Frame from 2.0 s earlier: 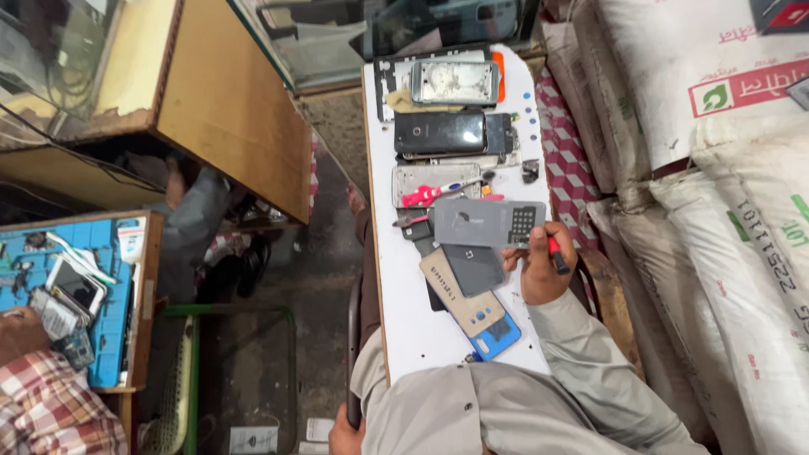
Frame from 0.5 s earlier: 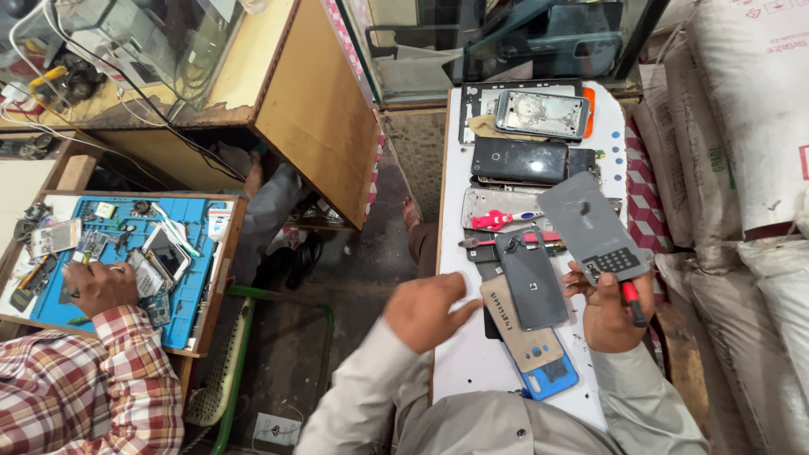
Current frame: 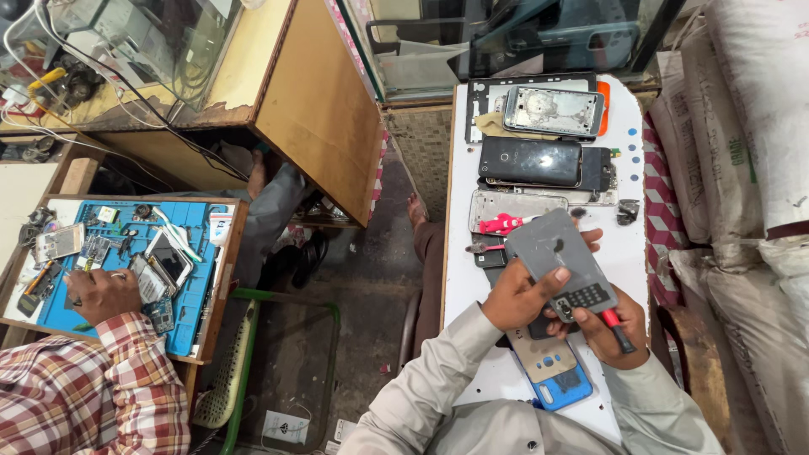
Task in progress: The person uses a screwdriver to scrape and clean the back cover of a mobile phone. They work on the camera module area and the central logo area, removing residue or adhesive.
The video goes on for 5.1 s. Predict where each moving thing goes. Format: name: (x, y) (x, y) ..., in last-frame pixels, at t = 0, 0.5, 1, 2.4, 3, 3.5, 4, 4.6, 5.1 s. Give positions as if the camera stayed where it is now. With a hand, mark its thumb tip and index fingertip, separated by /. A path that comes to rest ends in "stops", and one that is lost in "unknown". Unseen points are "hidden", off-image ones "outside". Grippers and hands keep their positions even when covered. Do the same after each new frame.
gray phone back cover: (561, 265) (596, 246) (597, 243) (591, 241) (583, 240) (591, 256) (566, 259) (574, 279) (561, 287)
red and black screwdriver: (612, 321) (639, 306) (640, 304) (635, 300) (628, 300) (603, 322) (629, 307) (628, 301) (610, 303)
left hand: (564, 274)/(574, 228) (466, 246)/(439, 222) (459, 252)/(455, 229) (462, 282)/(449, 252) (499, 281)/(486, 244) (579, 282)/(566, 241) (549, 276)/(554, 229) (569, 290)/(579, 249) (562, 264)/(583, 212)
right hand: (581, 310)/(568, 295) (618, 290)/(602, 273) (620, 289)/(607, 273) (616, 286)/(600, 272) (604, 288)/(590, 273) (569, 307)/(563, 296) (603, 288)/(607, 283) (595, 282)/(606, 274) (584, 285)/(588, 277)

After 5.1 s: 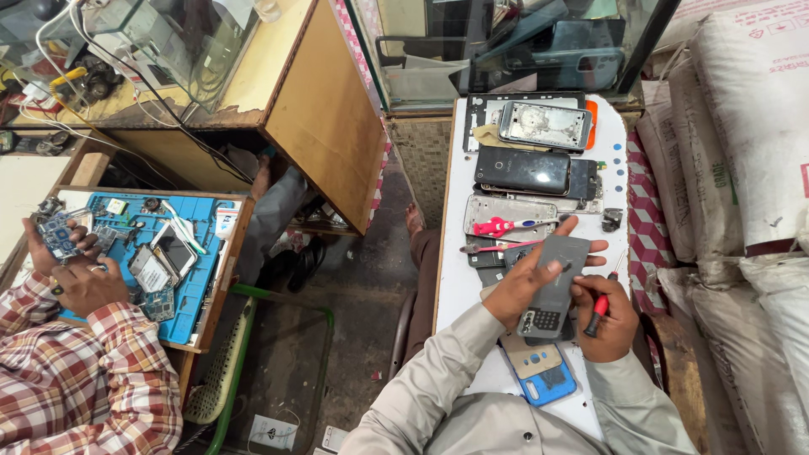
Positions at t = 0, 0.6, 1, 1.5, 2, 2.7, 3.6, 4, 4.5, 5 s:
gray phone back cover: (554, 286) (546, 291) (546, 291) (548, 291) (546, 291) (547, 290) (542, 282) (543, 286) (537, 291) (537, 294)
red and black screwdriver: (600, 306) (615, 304) (628, 313) (605, 312) (607, 311) (598, 305) (595, 299) (600, 304) (600, 314) (600, 314)
left hand: (554, 262)/(575, 217) (524, 243)/(566, 226) (523, 241)/(565, 231) (522, 243)/(570, 236) (517, 246)/(564, 235) (523, 242)/(561, 234) (520, 233)/(559, 227) (517, 235)/(555, 227) (516, 246)/(561, 239) (516, 243)/(560, 240)
right hand: (576, 288)/(580, 280) (596, 284)/(599, 273) (657, 309)/(597, 284) (592, 300)/(576, 283) (594, 299)/(579, 285) (578, 292)/(580, 276) (577, 291)/(572, 277) (593, 298)/(571, 283) (591, 313)/(580, 290) (587, 298)/(576, 291)

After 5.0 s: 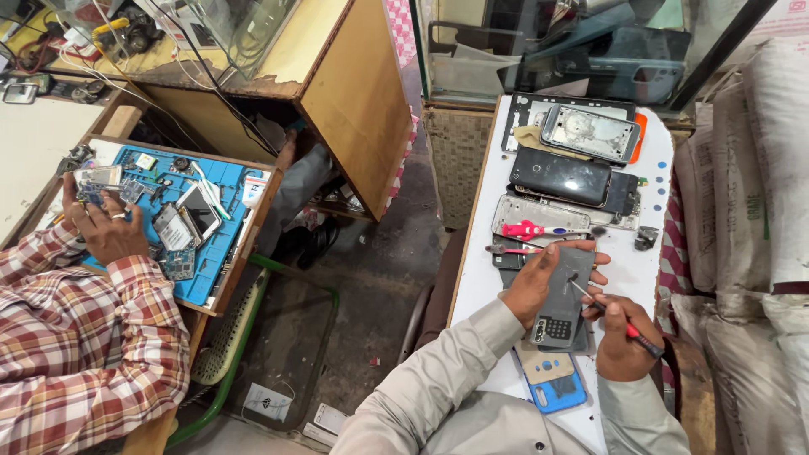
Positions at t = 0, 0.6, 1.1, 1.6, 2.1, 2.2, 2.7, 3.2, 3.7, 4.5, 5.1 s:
red and black screwdriver: (624, 325) (603, 331) (609, 325) stops
right hand: (613, 307)/(601, 299) (587, 311)/(584, 298) (590, 306)/(588, 295) (588, 304)/(593, 291) (582, 303)/(586, 293) stops

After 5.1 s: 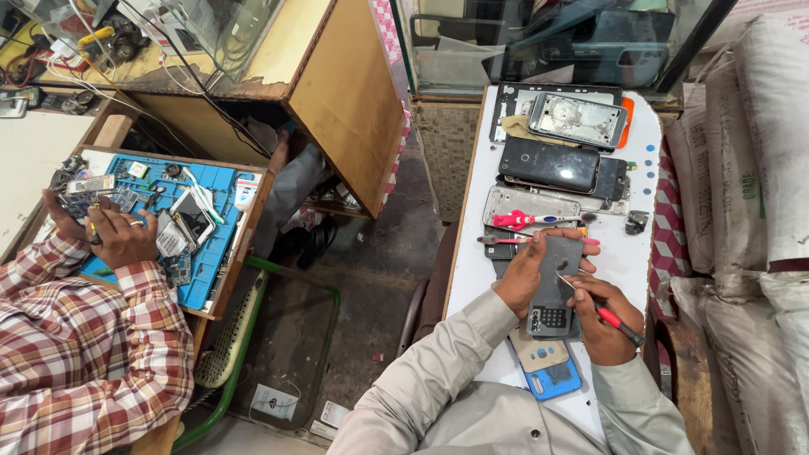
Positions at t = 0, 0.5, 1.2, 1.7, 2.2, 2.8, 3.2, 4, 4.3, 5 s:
left hand: (533, 231)/(579, 237) (534, 230)/(580, 237) (534, 230)/(578, 235) (533, 230)/(578, 235) (532, 230)/(577, 234) (532, 232)/(576, 234) (533, 234)/(575, 231) (537, 236)/(578, 238) (546, 236)/(580, 235) (557, 243)/(580, 236)

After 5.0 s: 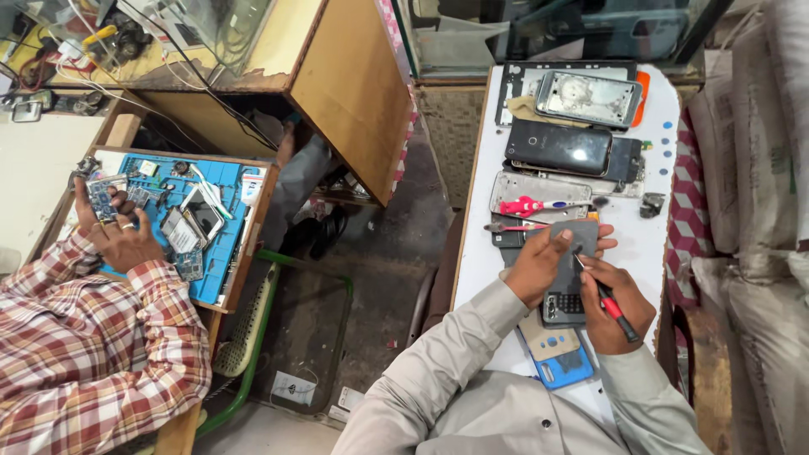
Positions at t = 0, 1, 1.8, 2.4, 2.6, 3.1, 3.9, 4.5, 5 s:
red and black screwdriver: (608, 302) (619, 302) (628, 302) (627, 300) (626, 300) (637, 304) stops
left hand: (569, 228)/(595, 220) (569, 228)/(598, 215) (570, 226)/(592, 213) (573, 228)/(607, 226) (575, 228)/(606, 225) (576, 227)/(607, 225) (578, 230)/(609, 225) (578, 235)/(604, 226) (585, 237)/(608, 228)
right hand: (583, 271)/(589, 264) (594, 274)/(592, 267) (609, 271)/(605, 266) (601, 270)/(600, 263) (599, 271)/(600, 265) (615, 273)/(611, 268) (628, 271)/(616, 267) stops

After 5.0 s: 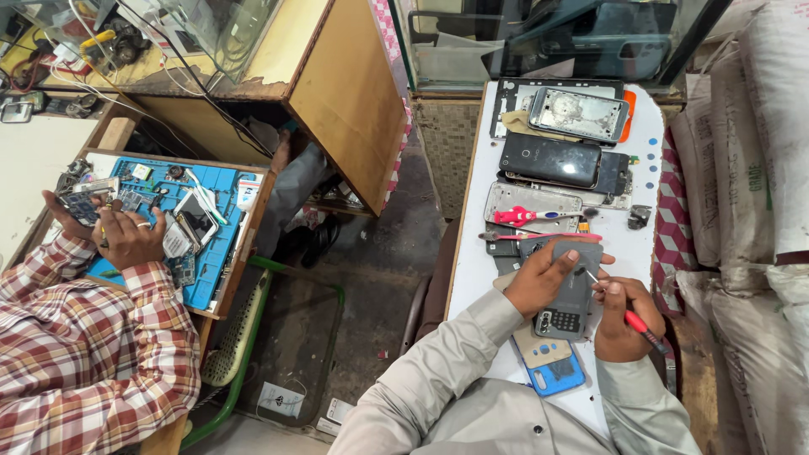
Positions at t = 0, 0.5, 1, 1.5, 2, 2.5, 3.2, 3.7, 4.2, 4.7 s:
red and black screwdriver: (631, 317) (637, 322) (634, 316) (628, 314) (624, 326) (625, 328) (634, 331) stops
left hand: (574, 251)/(595, 242) (574, 250)/(596, 241) (576, 255)/(587, 244) (561, 246)/(578, 237) (570, 260)/(588, 257) (571, 261)/(589, 263) (580, 265)/(592, 269) stops
right hand: (616, 282)/(603, 283) (621, 285)/(606, 287) (617, 282)/(601, 282) (609, 283)/(598, 285) (602, 295)/(593, 292) (603, 293)/(595, 294) (610, 300)/(597, 299) (605, 303)/(606, 302) stops

